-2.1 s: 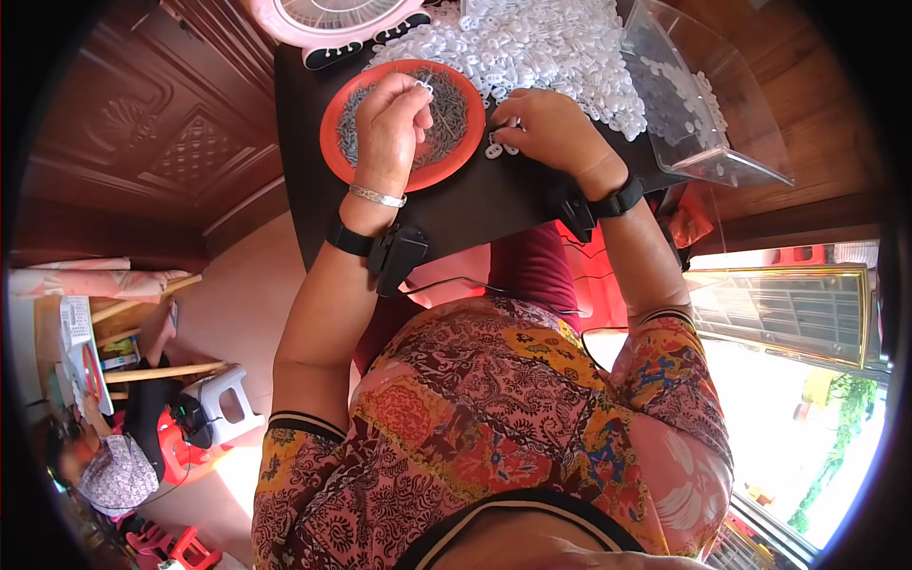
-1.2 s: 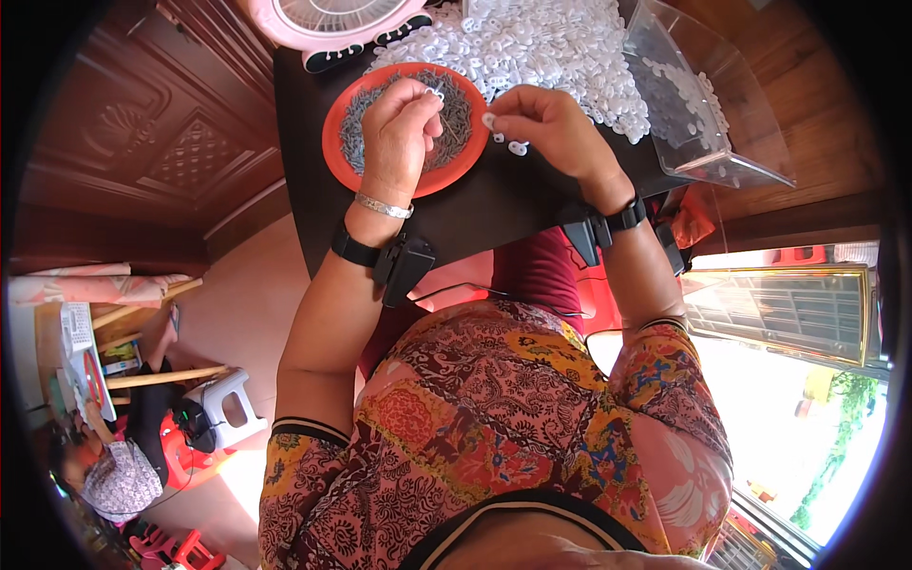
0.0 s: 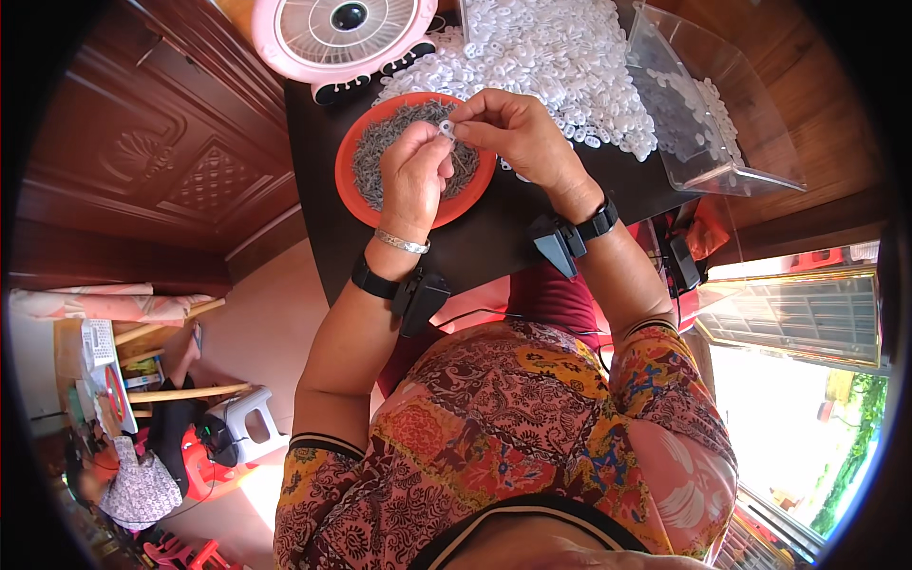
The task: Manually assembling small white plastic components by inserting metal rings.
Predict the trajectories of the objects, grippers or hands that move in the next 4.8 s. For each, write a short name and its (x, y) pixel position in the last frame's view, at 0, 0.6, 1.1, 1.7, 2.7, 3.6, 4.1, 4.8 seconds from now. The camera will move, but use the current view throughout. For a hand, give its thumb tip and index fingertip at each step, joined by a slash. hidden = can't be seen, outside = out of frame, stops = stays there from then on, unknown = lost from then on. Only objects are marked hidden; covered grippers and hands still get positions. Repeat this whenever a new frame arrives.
small white plastic insert: hidden hidden hidden hidden hidden (523, 129) (520, 137) (466, 142)
left hand: (445, 137)/(450, 147) (438, 132)/(454, 143) (437, 134)/(458, 147) (426, 126)/(447, 142) (425, 124)/(446, 137) unknown
right hand: (459, 132)/(455, 121) (448, 157)/(446, 126) (451, 151)/(441, 132) (670, 27)/(682, 12) (516, 118)/(517, 119) (516, 136)/(515, 132) (520, 145)/(521, 139) (476, 136)/(471, 130)

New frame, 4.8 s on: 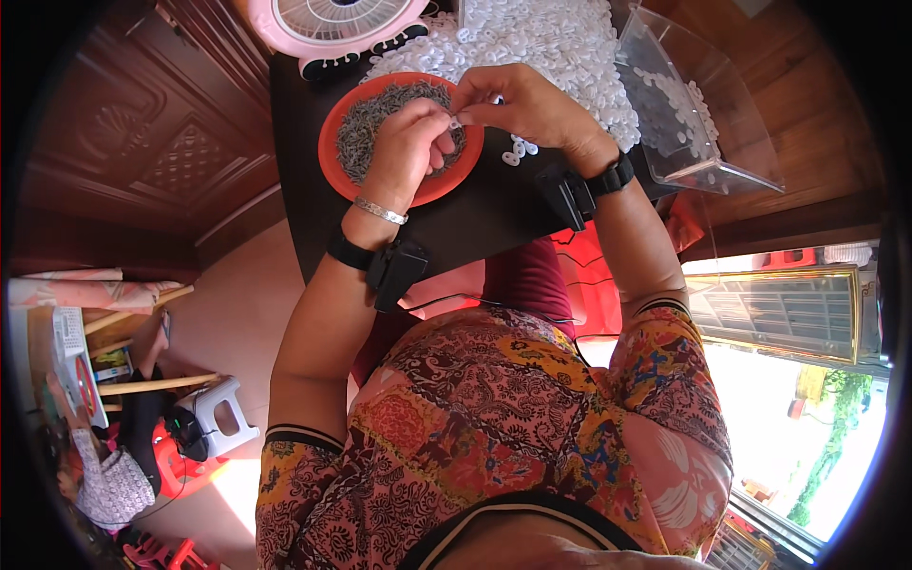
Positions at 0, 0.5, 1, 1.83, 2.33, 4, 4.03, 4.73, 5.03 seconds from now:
small white plastic insert: (455, 123) (438, 115) (413, 109) (397, 99) (412, 104) (431, 116) (432, 116) (426, 104) (426, 104)
white oval plastic shell: hidden hidden hidden hidden (512, 156) (512, 156) (512, 156) (517, 148) (496, 128)
left hand: (439, 113)/(451, 123) (433, 112)/(440, 119) (409, 107)/(416, 117) (392, 100)/(404, 107) (408, 102)/(416, 113) (429, 116)/(436, 126) (429, 115)/(436, 126) (422, 104)/(431, 118) (425, 104)/(434, 117)
right hand: (466, 117)/(461, 111) (428, 103)/(424, 95) (428, 106)/(424, 100) (426, 148)/(423, 137) (437, 90)/(426, 87) (437, 114)/(432, 114) (437, 113)/(434, 114) (506, 158)/(514, 147) (501, 155)/(513, 147)

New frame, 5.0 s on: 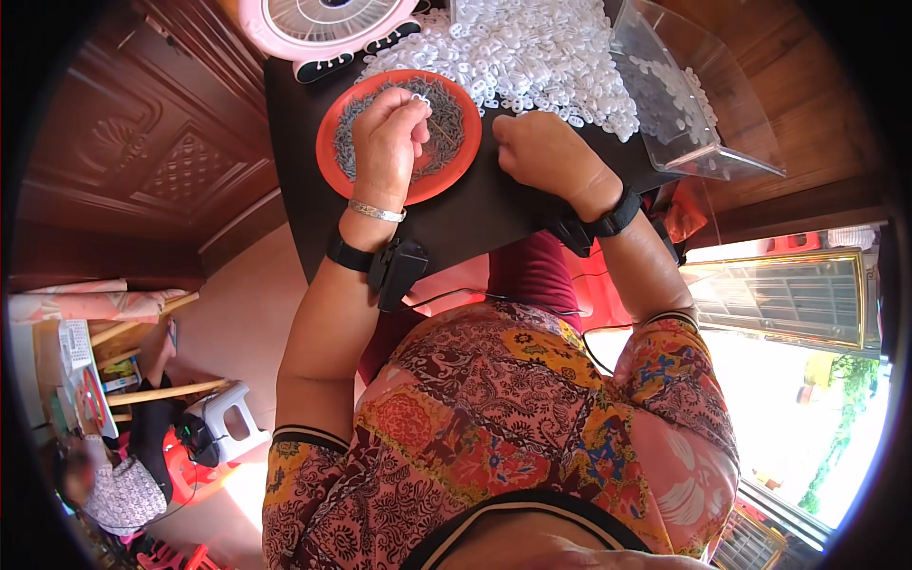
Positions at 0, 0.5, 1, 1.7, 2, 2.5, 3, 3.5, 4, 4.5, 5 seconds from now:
small white plastic insert: (422, 100) (442, 108) (426, 106) (423, 110) (425, 112) (428, 112) (429, 114) (423, 108) (422, 118) (427, 117) (433, 118)
white oval plastic shell: (493, 121) (448, 85) (443, 83) (430, 90) (432, 92) (435, 93) (436, 93) (429, 98) (426, 109) (431, 110) (440, 110)
left hand: (420, 100)/(430, 113) (438, 109)/(451, 122) (420, 106)/(431, 115) (418, 111)/(430, 117) (421, 110)/(432, 117) (425, 113)/(432, 123) (426, 112)/(433, 122) (421, 108)/(431, 115) (409, 104)/(424, 115) (412, 102)/(426, 115) (416, 104)/(427, 124)
right hand: (500, 149)/(512, 140) (461, 75)/(449, 72) (454, 85)/(451, 83) (443, 95)/(435, 87) (443, 98)/(434, 88) (445, 99)/(434, 90) (446, 97)/(435, 88) (436, 111)/(427, 97) (424, 131)/(422, 102) stops

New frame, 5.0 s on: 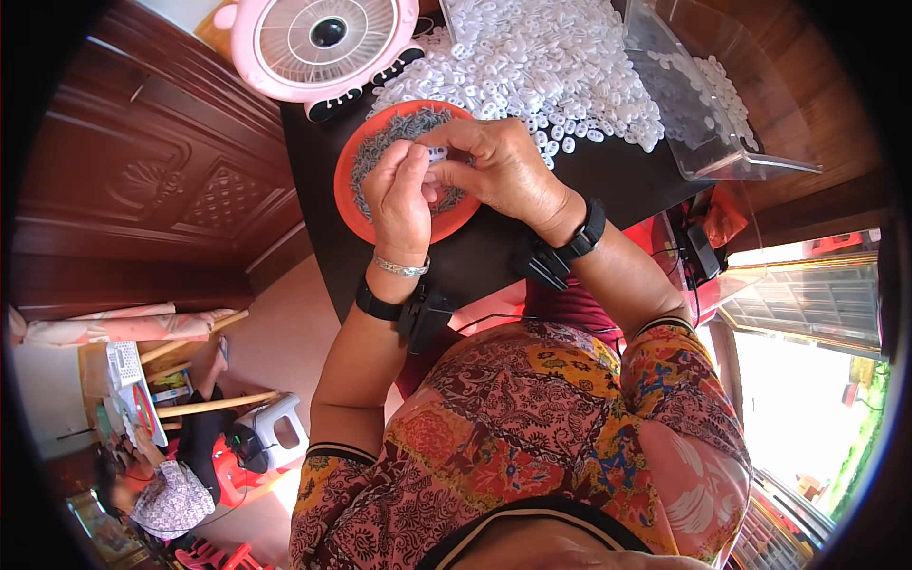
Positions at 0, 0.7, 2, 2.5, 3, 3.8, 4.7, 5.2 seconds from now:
small white plastic insert: (437, 155) (445, 137) hidden hidden hidden hidden hidden hidden
white oval plastic shell: (437, 152) (445, 136) hidden hidden hidden hidden hidden hidden
small white plastic insert: hidden hidden hidden (512, 113) (482, 120) (426, 136) (387, 130) (386, 130)
left hand: (418, 144)/(434, 161) (412, 143)/(431, 158) (427, 139)/(442, 155) (428, 141)/(442, 158) (426, 139)/(442, 154) (409, 136)/(422, 148) (378, 136)/(390, 141) (377, 138)/(388, 141)
right hand: (428, 173)/(425, 144) (454, 141)/(449, 118) (525, 108)/(519, 105) (522, 119)/(512, 109) (502, 118)/(506, 111) (435, 144)/(430, 132) (438, 176)/(435, 171) (433, 154)/(421, 146)

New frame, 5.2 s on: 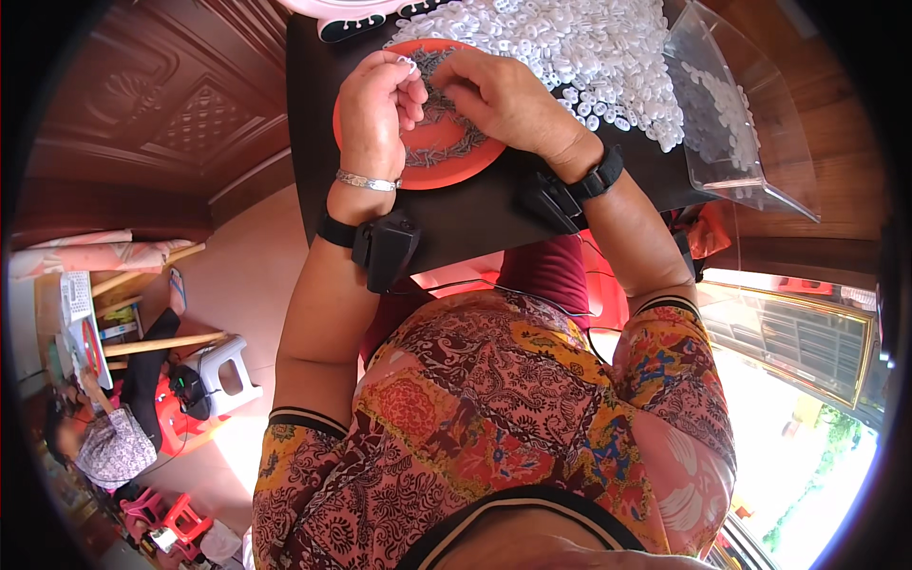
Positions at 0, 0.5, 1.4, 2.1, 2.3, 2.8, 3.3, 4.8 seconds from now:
small white plastic insert: (406, 63) (413, 68) (453, 79) (470, 74) (462, 72) (452, 78) (453, 85) (441, 112)
left hand: (400, 66)/(412, 72) (410, 66)/(418, 74) (445, 75)/(452, 83) (460, 81)/(461, 88) (447, 75)/(454, 88) (436, 74)/(445, 87) (439, 79)/(449, 89) (432, 111)/(436, 116)
right hand: (454, 97)/(444, 86) (455, 79)/(464, 85) (463, 75)/(464, 87) (464, 75)/(465, 90) (459, 85)/(461, 92) (459, 93)/(466, 92) (463, 100)/(465, 95) (450, 113)/(447, 106)

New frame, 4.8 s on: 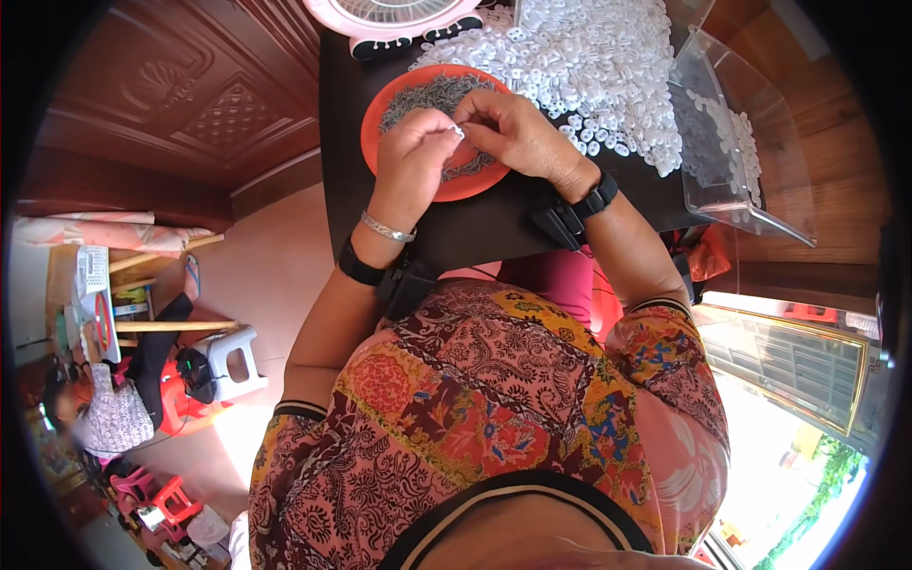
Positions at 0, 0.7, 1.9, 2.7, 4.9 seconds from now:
small white plastic insert: (457, 131) (444, 128) (449, 133) (447, 138) (438, 123)
right hand: (465, 133)/(463, 127) (468, 122)/(471, 127) (466, 128)/(464, 127) (464, 135)/(465, 131) (462, 111)/(455, 104)

